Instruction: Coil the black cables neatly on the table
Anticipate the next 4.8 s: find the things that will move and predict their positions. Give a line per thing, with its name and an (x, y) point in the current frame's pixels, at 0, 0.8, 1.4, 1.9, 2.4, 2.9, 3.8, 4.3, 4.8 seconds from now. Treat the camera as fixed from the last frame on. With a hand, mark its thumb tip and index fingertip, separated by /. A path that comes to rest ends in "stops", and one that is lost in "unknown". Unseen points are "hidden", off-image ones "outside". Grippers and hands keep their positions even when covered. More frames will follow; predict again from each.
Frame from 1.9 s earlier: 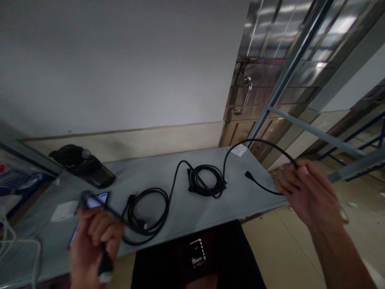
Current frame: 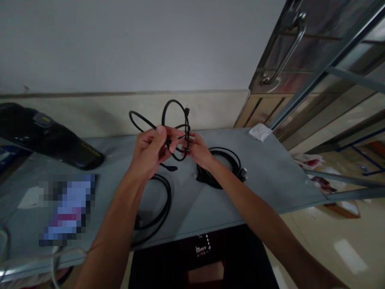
black HDMI cable: (168, 132) (171, 140) (178, 146) (174, 145) (162, 156) (170, 163) (171, 159) (172, 159) (191, 147)
left hand: (164, 124)/(176, 140) (143, 125)/(163, 134) (145, 123)/(166, 133) (140, 125)/(151, 147) (116, 130)/(139, 150) (154, 137)/(160, 143) (164, 133)/(174, 144) (159, 130)/(165, 144) (162, 135)/(163, 134)
right hand: (177, 139)/(183, 137) (185, 135)/(188, 141) (194, 129)/(191, 142) (191, 129)/(186, 146) (184, 136)/(181, 150) (181, 143)/(178, 144) (185, 136)/(185, 147) (187, 136)/(182, 145) (201, 127)/(193, 143)

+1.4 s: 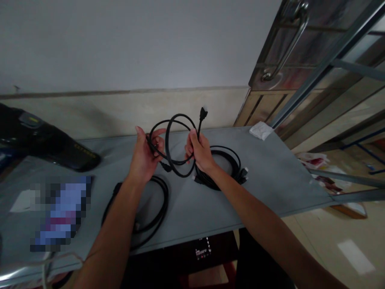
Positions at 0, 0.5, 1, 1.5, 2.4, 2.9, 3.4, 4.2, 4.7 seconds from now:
black HDMI cable: (174, 144) (171, 144) (158, 156) (167, 163) (168, 158) (169, 158) (189, 146) (193, 152) (198, 148)
left hand: (139, 121)/(163, 132) (134, 124)/(147, 147) (109, 129)/(134, 149) (149, 136)/(155, 142) (160, 132)/(171, 142) (154, 128)/(161, 143) (158, 133)/(159, 132) (173, 140)/(172, 143) (176, 145)/(176, 137)
right hand: (191, 127)/(189, 141) (188, 127)/(183, 144) (180, 135)/(178, 149) (178, 142)/(175, 143) (182, 135)/(183, 146) (184, 134)/(180, 144) (199, 125)/(191, 142) (170, 145)/(168, 151) (175, 143)/(177, 152)

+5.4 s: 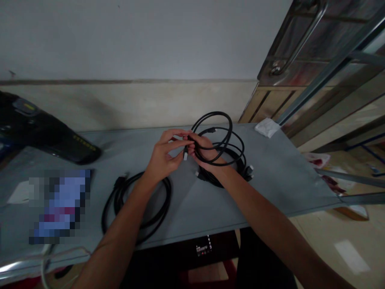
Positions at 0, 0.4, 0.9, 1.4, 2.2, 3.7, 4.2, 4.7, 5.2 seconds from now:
black HDMI cable: (212, 139) (215, 143) (186, 141) (172, 138) (176, 137) (176, 160) (163, 139) (148, 129) (164, 133)
left hand: (189, 149)/(195, 144) (182, 136)/(186, 141) (164, 125)/(178, 131) (152, 125)/(156, 129) (154, 124)/(157, 131) (174, 137)/(177, 134) (136, 122)/(140, 125) (120, 122)/(124, 120) (139, 121)/(142, 122)
right hand: (186, 132)/(187, 138) (191, 129)/(190, 136) (190, 135)/(193, 135) (187, 131)/(186, 139) (203, 121)/(195, 131) (182, 132)/(187, 141) (189, 126)/(192, 133) (186, 127)/(188, 134) (191, 125)/(186, 124)

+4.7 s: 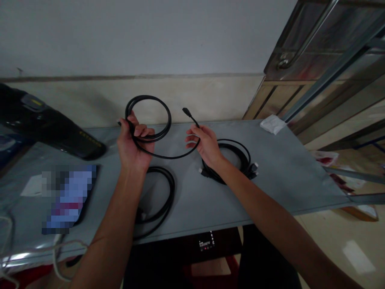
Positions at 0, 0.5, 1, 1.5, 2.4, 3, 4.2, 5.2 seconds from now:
black HDMI cable: (152, 124) (168, 129) (177, 141) (177, 147) (143, 191) (144, 197) (139, 168) (146, 167)
black HDMI cable: (230, 160) (230, 160) (230, 160) (230, 160) (230, 160) (230, 160) (230, 160) (244, 154)
black HDMI cable: (146, 202) (146, 202) (146, 202) (146, 202) (146, 202) (146, 202) (140, 174) (148, 175)
left hand: (123, 118)/(127, 116) (142, 117)/(146, 117) (166, 119)/(172, 128) (162, 114)/(172, 130) (139, 168)/(137, 166) (132, 194)/(124, 179) (124, 169)/(114, 161) (117, 171)/(119, 164)
right hand: (189, 123)/(192, 130) (195, 121)/(190, 119) (189, 124)/(180, 124) (184, 129)/(178, 125) (164, 168)/(158, 173) (174, 149)/(167, 151) (164, 179)/(161, 156) (241, 171)/(236, 168)

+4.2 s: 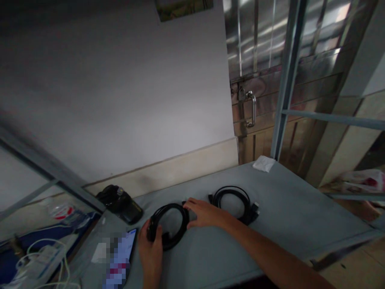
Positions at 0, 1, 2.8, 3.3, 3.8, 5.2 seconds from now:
black HDMI cable: (232, 204) (242, 196) hidden hidden hidden (176, 221)
right hand: (187, 231)/(182, 210) (243, 212)/(242, 210) unknown

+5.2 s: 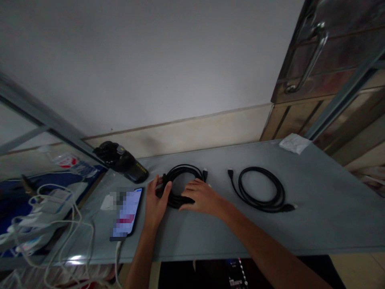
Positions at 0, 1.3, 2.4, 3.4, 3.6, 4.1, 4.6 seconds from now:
black HDMI cable: (182, 187) (182, 177) (179, 175) stops
black HDMI cable: (261, 189) (259, 190) (261, 182) (334, 158) (256, 169) (238, 173) (202, 148)
left hand: (170, 183)/(161, 175) (183, 192)/(180, 187) (240, 175)/(239, 173) (217, 165)/(217, 164) (220, 166)/(219, 165) (220, 167)/(222, 165) (207, 166)/(213, 164)
right hand: (179, 213)/(182, 199) (240, 202)/(246, 194) (258, 206)/(252, 196) unknown

